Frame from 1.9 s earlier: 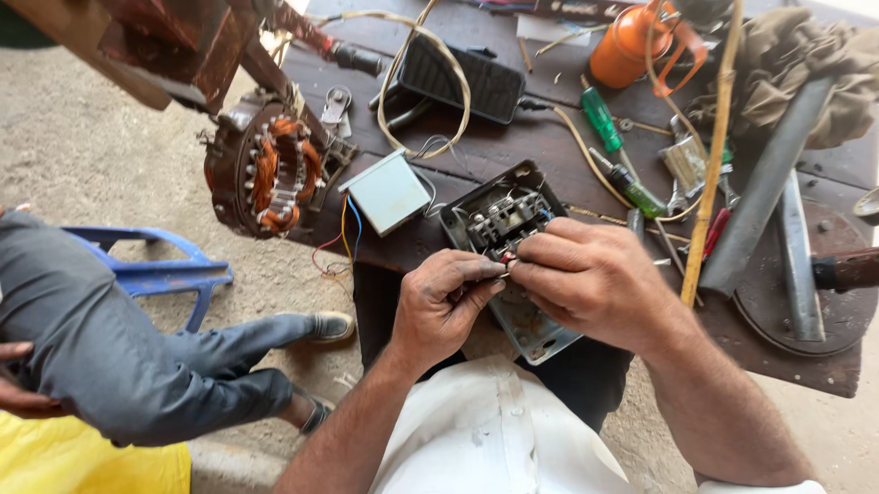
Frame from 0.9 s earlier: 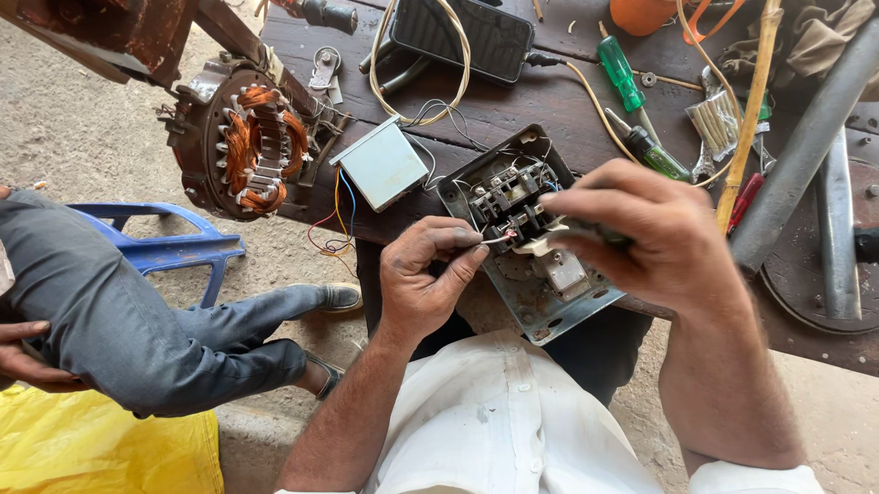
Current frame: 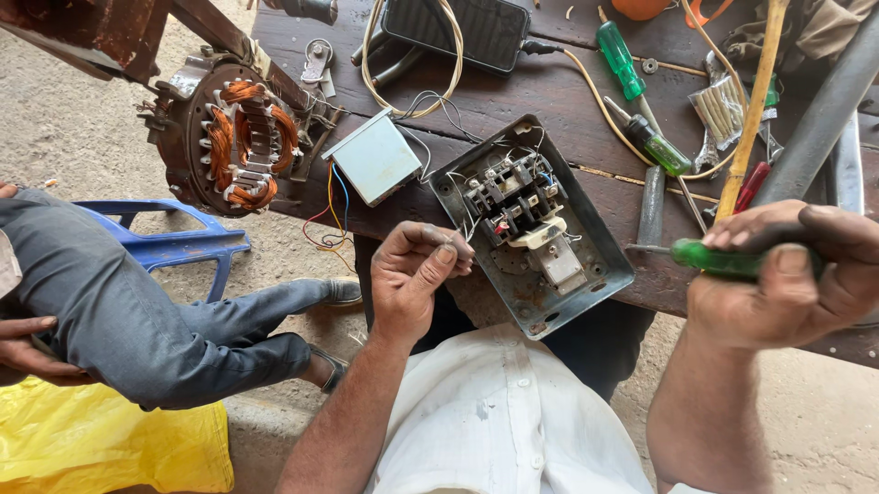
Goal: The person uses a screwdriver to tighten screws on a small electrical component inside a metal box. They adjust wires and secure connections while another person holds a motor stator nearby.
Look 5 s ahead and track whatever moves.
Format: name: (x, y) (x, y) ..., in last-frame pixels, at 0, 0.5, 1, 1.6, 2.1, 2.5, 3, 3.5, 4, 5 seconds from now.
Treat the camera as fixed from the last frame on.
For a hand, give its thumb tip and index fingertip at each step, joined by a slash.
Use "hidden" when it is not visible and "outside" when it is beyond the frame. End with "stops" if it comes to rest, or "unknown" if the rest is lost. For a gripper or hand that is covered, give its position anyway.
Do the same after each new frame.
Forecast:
large green-handled screwdriver: (728, 259) (737, 260) (743, 244) (743, 253) (682, 222) (712, 216) (700, 205) (656, 186) (633, 211) (651, 200)
thin white wire: (468, 236) (463, 232) (472, 226) (472, 225) (467, 227) (466, 238) (460, 248) (457, 248) (474, 260) (459, 261)
left hand: (445, 250)/(444, 245) (443, 243)/(442, 237) (462, 238)/(457, 229) (457, 235)/(450, 225) (443, 224)/(440, 217) (428, 233)/(429, 226) (413, 250)/(414, 245) (415, 249)/(418, 242) (453, 287)/(454, 280) (414, 268)/(415, 260)
right hand: (791, 254)/(790, 224) (757, 274)/(755, 211) (821, 253)/(758, 216) (798, 251)/(751, 226) (661, 209)/(667, 191) (702, 213)/(686, 192) (694, 203)/(682, 181) (620, 182)/(648, 160) (573, 196)/(591, 172) (477, 241)/(481, 224)

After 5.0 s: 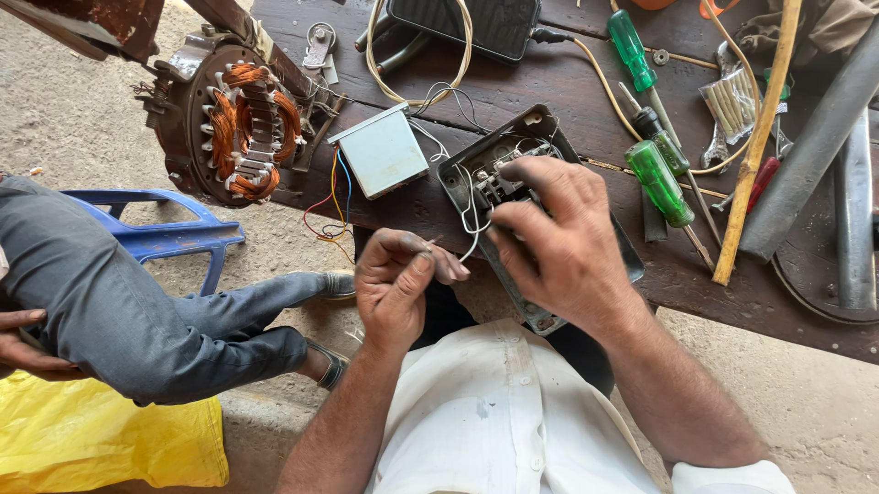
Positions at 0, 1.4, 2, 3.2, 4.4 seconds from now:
large green-handled screwdriver: (665, 192) (665, 192) (664, 174) (684, 173) (706, 183)
thin white wire: (468, 252) (434, 245) (457, 238) stops
left hand: (423, 259)/(424, 251) (414, 248)/(379, 202) (462, 233)/(440, 203) (549, 148)/(568, 136) (543, 193)/(553, 158)
right hand: (489, 232)/(493, 215) (628, 213)/(648, 189) (619, 204)/(625, 182) (669, 176)/(692, 136) (692, 177)/(711, 130)

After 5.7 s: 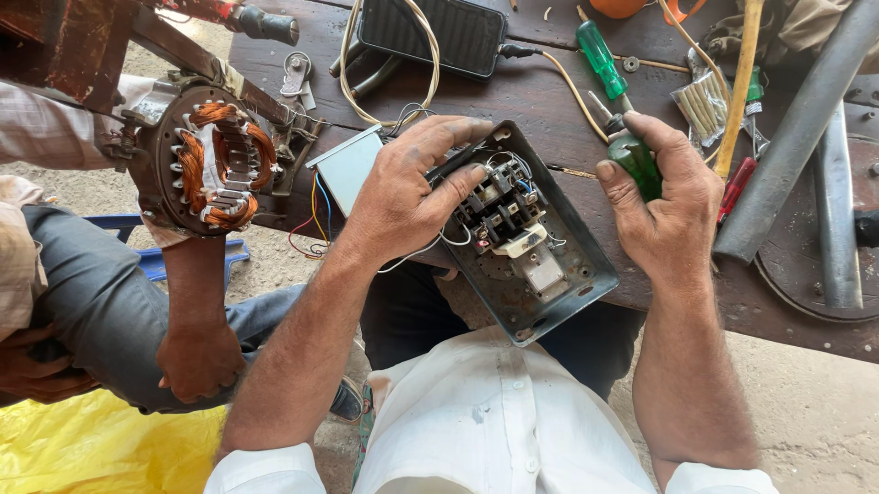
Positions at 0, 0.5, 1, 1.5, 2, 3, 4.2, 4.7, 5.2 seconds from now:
large green-handled screwdriver: (637, 167) (617, 162) (696, 189) (730, 236) (705, 204) (718, 206) (717, 221) (617, 162) (627, 200)
thin white wire: (416, 251) (416, 251) (416, 251) (416, 251) (401, 247) (407, 258) (448, 244) (452, 241) (451, 237)
left hand: (483, 172)/(489, 130) (452, 177)/(457, 148) (452, 166)/(456, 137) (459, 162)/(469, 136) (383, 240)/(365, 253) (385, 283)/(387, 266) (453, 258)/(442, 257) (453, 256)/(443, 253) (451, 252)/(440, 246)
right hand: (593, 161)/(628, 127) (586, 158)/(613, 117) (735, 176)/(708, 133) outside/(780, 185) (850, 247)/(748, 148) (867, 231)/(752, 163) (860, 247)/(742, 191) (548, 196)/(535, 168) (506, 243)/(473, 214)

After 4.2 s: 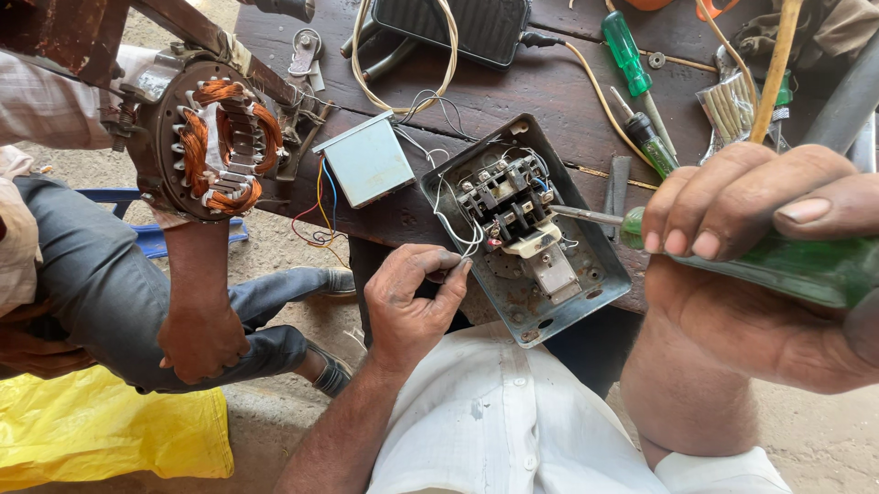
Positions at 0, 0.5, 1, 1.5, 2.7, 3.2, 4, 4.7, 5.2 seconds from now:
large green-handled screwdriver: (755, 257) (654, 187) (653, 219) (651, 217) (695, 178) (674, 159) (644, 131) (608, 179) (559, 207)
thin white wire: (463, 251) (468, 248) (469, 244) (471, 244) (492, 221) (517, 203) (524, 190) (508, 217) (493, 246)
left hand: (466, 264)/(455, 262) (466, 262)/(457, 258) (464, 258)/(454, 251) (465, 256)/(454, 249) (463, 242)/(455, 230) (483, 262)/(461, 223) (467, 249)/(440, 191) (484, 258)/(457, 211) (491, 269)/(484, 246)
right hand: outside/(787, 229) (577, 215)/(567, 186) (522, 253)/(490, 222) (522, 252)/(484, 212) (561, 215)/(538, 194) (610, 170)/(602, 161) (608, 143)/(607, 143) (562, 207)/(549, 192) (524, 234)/(503, 213)

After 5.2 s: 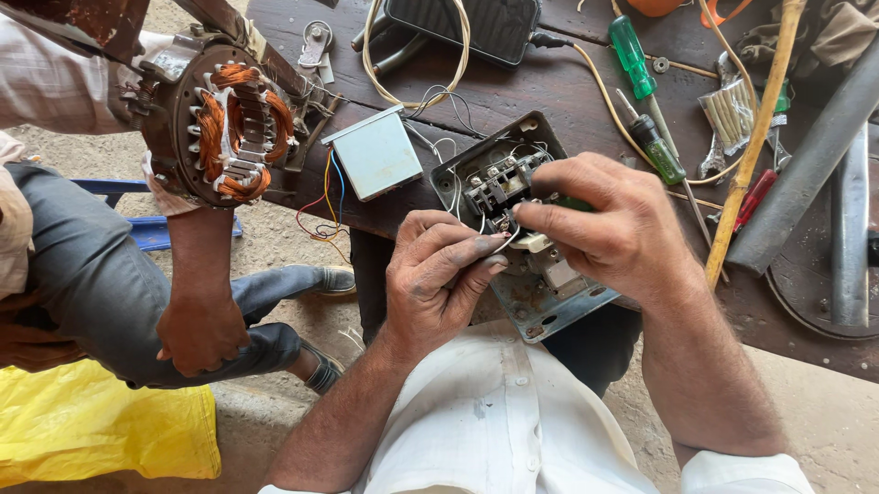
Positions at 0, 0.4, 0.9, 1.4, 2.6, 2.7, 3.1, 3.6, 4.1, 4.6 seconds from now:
large green-handled screwdriver: (574, 204) (562, 217) (630, 232) (648, 236) (731, 289) (696, 263) (665, 229) (685, 238) (684, 240) (693, 245)
thin white wire: (507, 242) (496, 252) (494, 230) (494, 231) (496, 227) stops
left hand: (505, 264)/(498, 241) (495, 265)/(488, 247) (496, 241)/(484, 234) (500, 246)/(492, 245) (501, 246)/(499, 240) (500, 244)/(498, 241) (498, 242)/(495, 238) stops
right hand: (537, 230)/(519, 208) (543, 249)/(513, 233) (564, 219)/(574, 190) (598, 218)/(603, 195) outside/(765, 287) (862, 312)/(753, 246) (791, 241)/(698, 203) (792, 233)/(688, 207) (788, 239)/(683, 215) (801, 256)/(693, 220)

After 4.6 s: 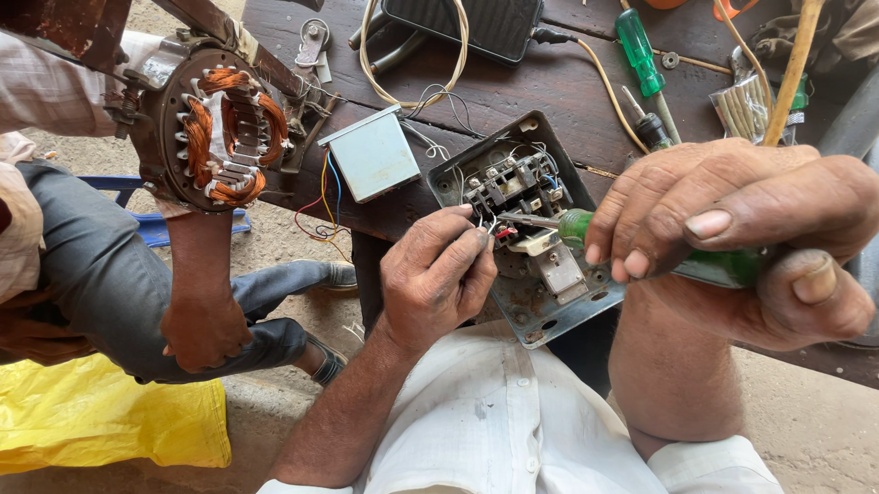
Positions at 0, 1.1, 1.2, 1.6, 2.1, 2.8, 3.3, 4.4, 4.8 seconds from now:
large green-handled screwdriver: (687, 258) (675, 240) (674, 240) (678, 243) (665, 254) (650, 237) (648, 245) stops
right hand: (802, 272)/(687, 232) (796, 239)/(685, 198) (797, 239)/(688, 200) (809, 253)/(702, 208) (789, 280)/(685, 221) (738, 251)/(640, 196) (747, 268)/(644, 204) (776, 278)/(655, 208) (773, 276)/(654, 212)

